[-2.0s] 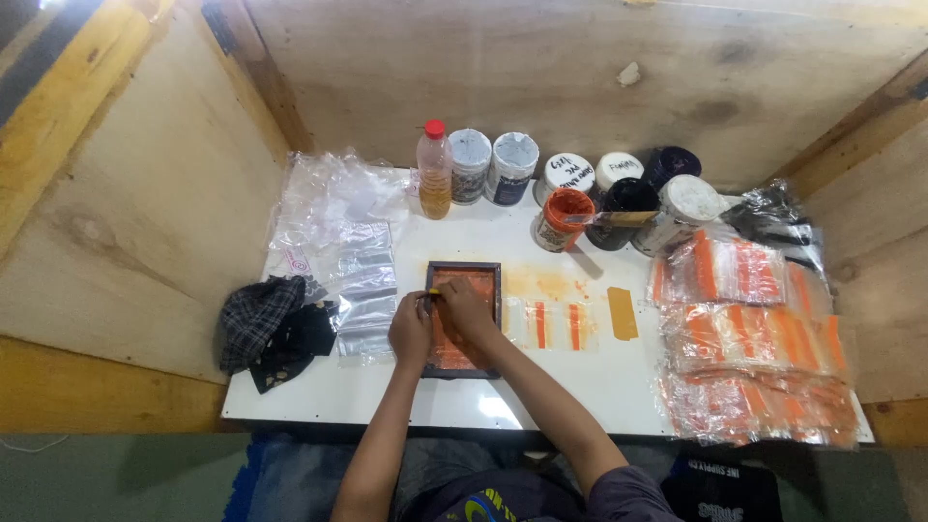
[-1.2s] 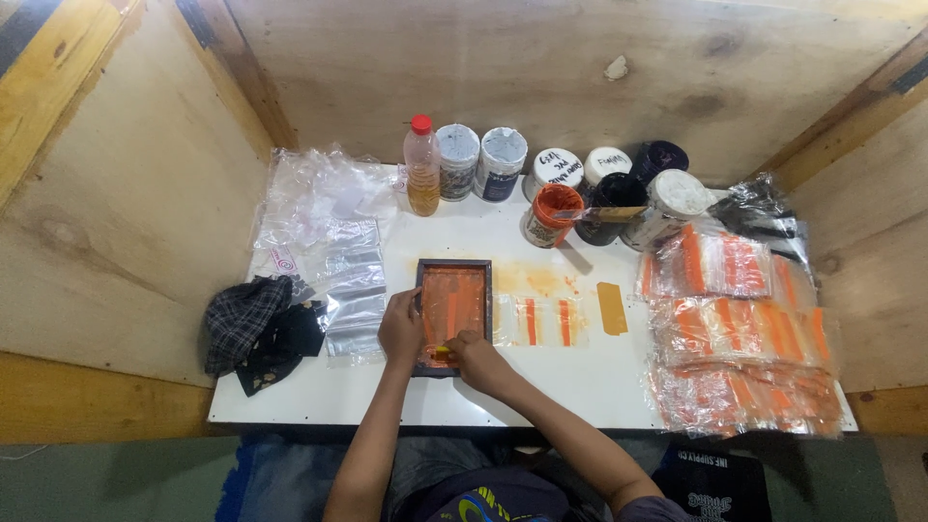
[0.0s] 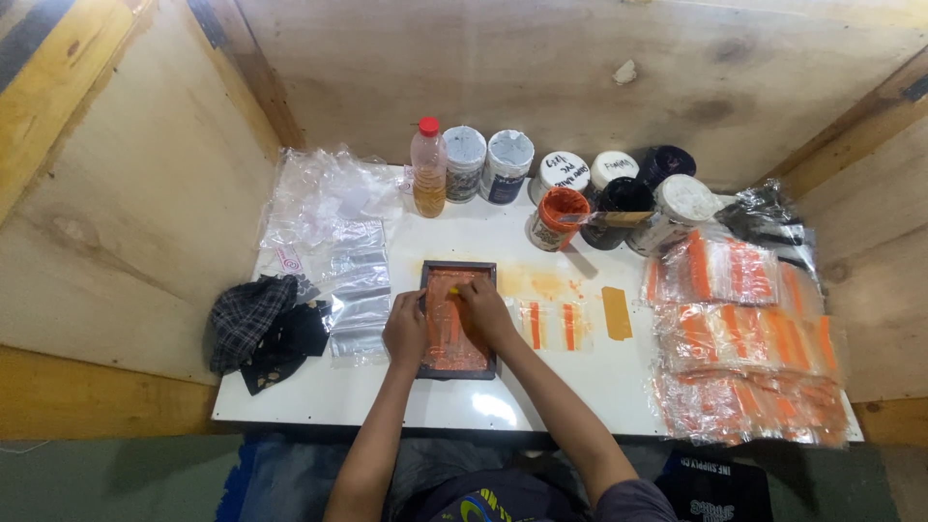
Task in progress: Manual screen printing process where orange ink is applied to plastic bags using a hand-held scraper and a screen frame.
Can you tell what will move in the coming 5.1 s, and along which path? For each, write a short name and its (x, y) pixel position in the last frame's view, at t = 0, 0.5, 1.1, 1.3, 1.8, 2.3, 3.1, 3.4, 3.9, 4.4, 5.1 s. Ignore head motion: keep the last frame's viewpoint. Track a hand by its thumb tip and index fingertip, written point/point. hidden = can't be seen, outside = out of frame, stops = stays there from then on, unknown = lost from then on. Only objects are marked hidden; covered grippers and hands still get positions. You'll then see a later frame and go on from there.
small yellow scraper: (455, 290) (456, 343) (451, 275) (441, 279) (446, 339) (466, 273) (453, 345) (463, 279) (435, 286) (441, 348) (447, 274)
right hand: (452, 299)/(455, 290) (456, 355)/(455, 345) (458, 289)/(453, 276) (451, 284)/(444, 279) (447, 347)/(447, 340) (474, 275)/(470, 271) (452, 353)/(452, 346) (470, 284)/(465, 279) (439, 290)/(435, 281) (446, 353)/(444, 348) (449, 280)/(450, 274)

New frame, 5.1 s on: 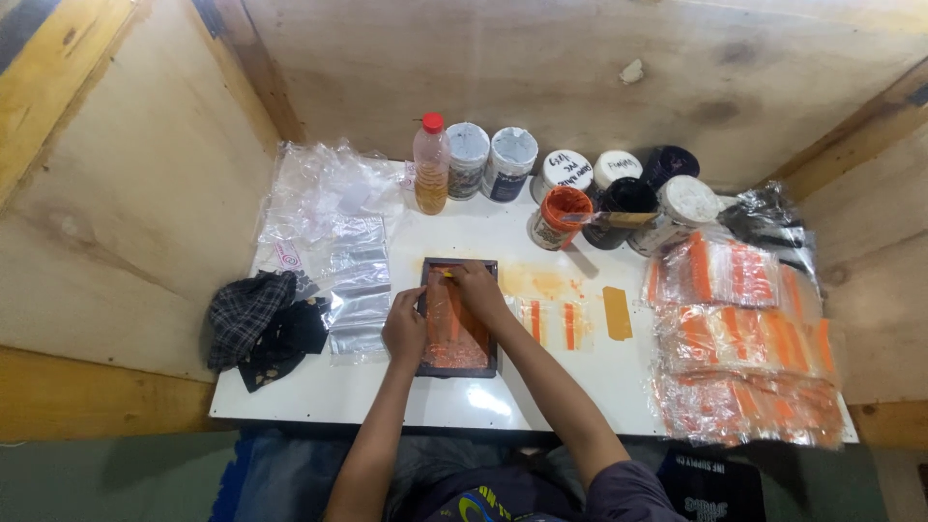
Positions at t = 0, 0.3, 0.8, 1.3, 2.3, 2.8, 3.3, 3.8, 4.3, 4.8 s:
small yellow scraper: (447, 273) (450, 318) (468, 292) (470, 290) (458, 271) (452, 327) (452, 283) (441, 291) (449, 338) (457, 271)
right hand: (448, 278)/(449, 273) (446, 331)/(444, 325) (475, 299)/(472, 294) (480, 293)/(475, 288) (465, 275)/(465, 271) (454, 338)/(453, 327) (460, 287)/(458, 285) (447, 299)/(446, 289) (452, 352)/(448, 337) (457, 276)/(461, 271)

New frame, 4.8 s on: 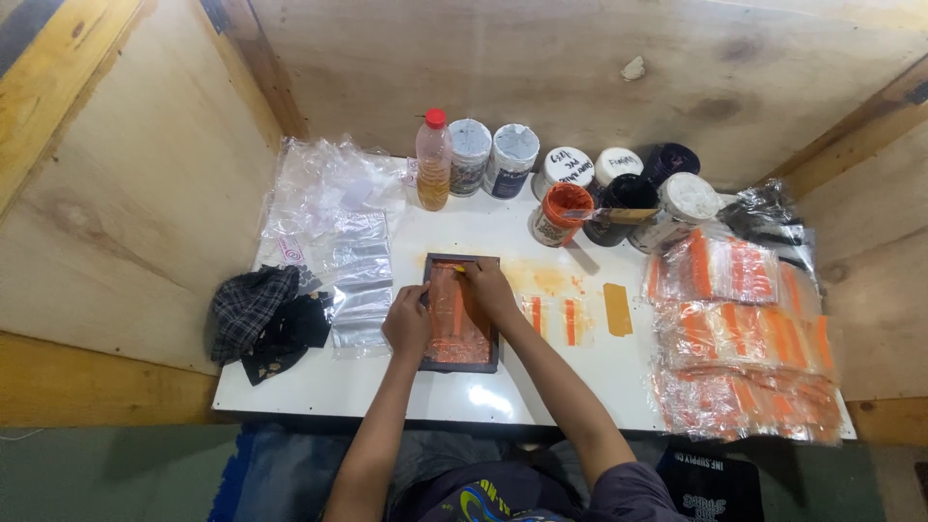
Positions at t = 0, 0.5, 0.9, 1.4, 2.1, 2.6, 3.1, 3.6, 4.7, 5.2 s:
small yellow scraper: (458, 268) (451, 339) (455, 274) (437, 299) (463, 267) (455, 314) (450, 292) (432, 282) (453, 265) (447, 328)
right hand: (459, 272)/(463, 268) (457, 345)/(452, 338) (462, 279)/(460, 276) (443, 315)/(439, 302) (460, 270)/(463, 265) (453, 323)/(452, 315) (456, 298)/(456, 293) (437, 284)/(437, 278) (456, 270)/(456, 263) (452, 338)/(448, 327)

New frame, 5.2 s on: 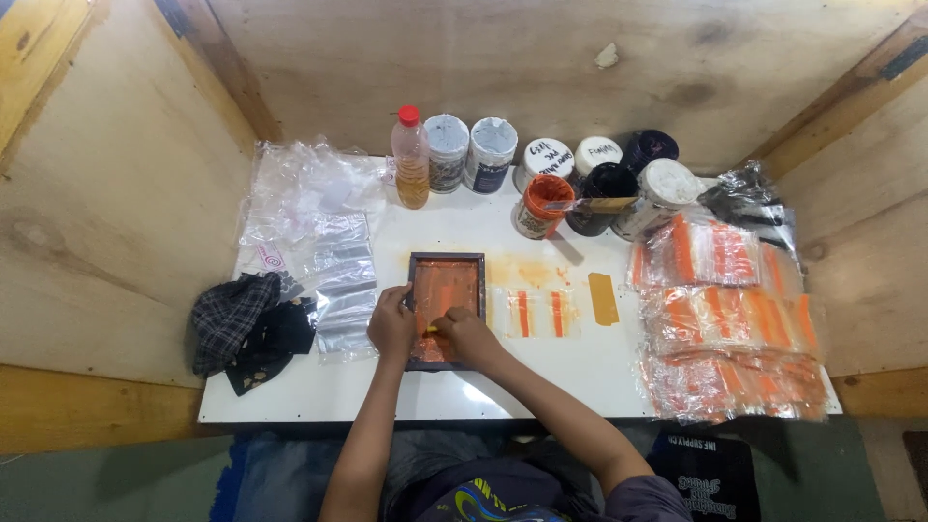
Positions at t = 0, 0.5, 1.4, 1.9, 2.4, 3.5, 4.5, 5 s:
small yellow scraper: (432, 329) (466, 273) (424, 260) (421, 284) (438, 318) (439, 337) (433, 322) (456, 275)
right hand: (438, 339)/(433, 328) (460, 277)/(461, 272) (433, 265)/(432, 263) (428, 287)/(426, 283) (438, 328)/(436, 318) (440, 348)/(442, 341) (435, 331)/(431, 321) (466, 283)/(463, 278)

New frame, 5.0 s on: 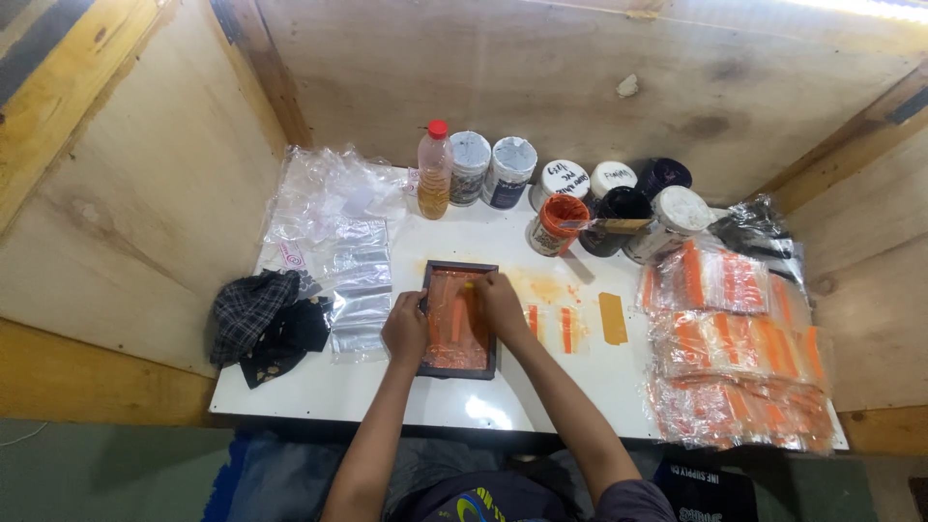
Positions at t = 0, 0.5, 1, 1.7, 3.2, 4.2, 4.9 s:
small yellow scraper: (468, 286) (468, 303) (457, 335) (432, 328) (448, 334) (458, 300) (458, 320)
right hand: (478, 295)/(475, 290) (477, 309)/(473, 306) (460, 353)/(460, 339) (443, 351)/(437, 332) (451, 346)/(449, 334) (457, 310)/(459, 302) (468, 330)/(461, 327)

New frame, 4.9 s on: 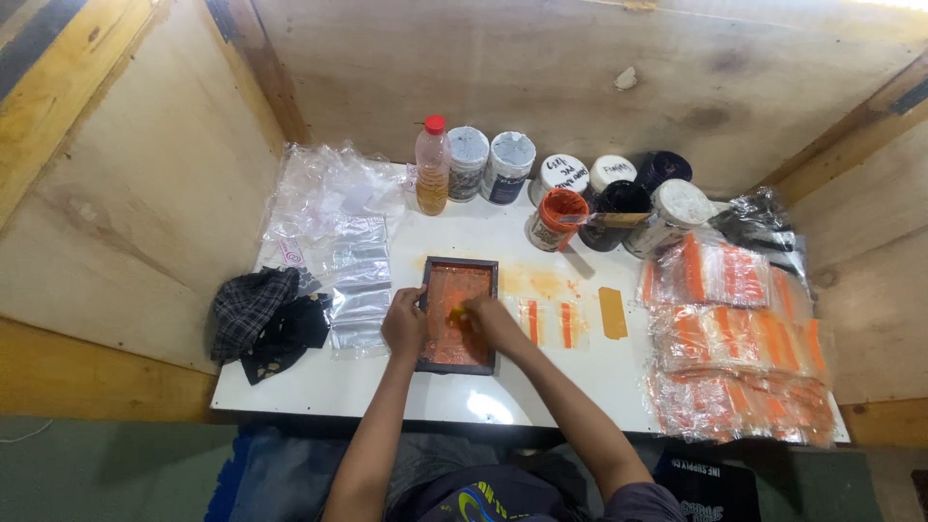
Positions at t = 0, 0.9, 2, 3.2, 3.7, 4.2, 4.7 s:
small yellow scraper: (457, 315) (462, 265) (462, 265) (448, 255) (419, 263) stops
dark screen printing frame with orange mesh: (458, 315) (458, 315) (457, 314) (447, 307) (419, 314) stops
clear plastic bag strip with orange stripes: (529, 320) (529, 320) (540, 318) (531, 314) (551, 308) (553, 310) (562, 308)
left hand: (411, 312)/(427, 294) (411, 308)/(425, 290) (430, 299)/(419, 289) (416, 296)/(409, 288) (383, 302)/(374, 294) (451, 278)/(449, 270) (469, 281)/(473, 281)
right hand: (466, 325)/(460, 322) (523, 276)/(520, 261) (585, 305)/(584, 306) (589, 310)/(595, 299) (614, 310)/(624, 298) stops

